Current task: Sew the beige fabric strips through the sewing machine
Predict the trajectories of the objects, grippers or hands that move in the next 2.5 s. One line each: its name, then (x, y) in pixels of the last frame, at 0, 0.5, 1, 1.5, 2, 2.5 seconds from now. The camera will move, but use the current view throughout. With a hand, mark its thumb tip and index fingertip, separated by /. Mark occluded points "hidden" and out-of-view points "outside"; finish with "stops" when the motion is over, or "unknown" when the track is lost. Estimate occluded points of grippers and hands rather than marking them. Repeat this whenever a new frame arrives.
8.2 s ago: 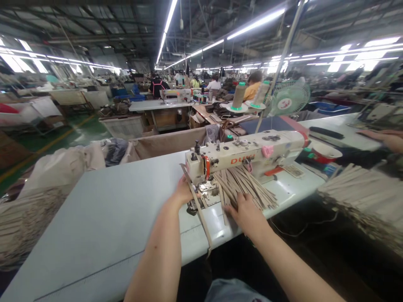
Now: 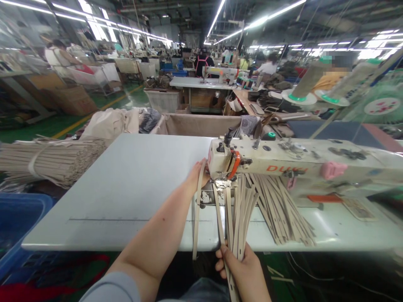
bunch of beige fabric strips: (237, 231) (235, 228) (239, 233) (242, 241) (242, 241) (239, 237)
long beige fabric strip: hidden (197, 207) (201, 208) (205, 210) stops
narrow beige fabric strip: (219, 214) (218, 213) (219, 217) (216, 200) hidden hidden
right hand: (220, 240)/(224, 244) (219, 236)/(223, 241) (227, 242)/(226, 250) (231, 262)/(225, 259) (228, 259)/(229, 265) (230, 259)/(229, 263)

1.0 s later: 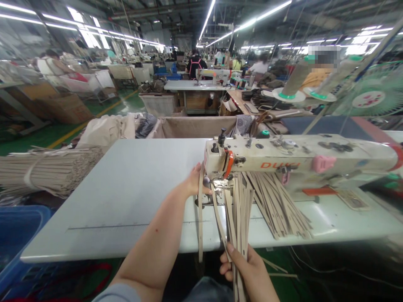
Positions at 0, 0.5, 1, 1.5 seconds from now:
bunch of beige fabric strips: (238, 231) (241, 239) (241, 238) (238, 234)
narrow beige fabric strip: (218, 216) (215, 200) hidden hidden
right hand: (226, 240)/(227, 248) (231, 259)/(226, 257) (228, 256)/(230, 263) (230, 256)/(231, 261)

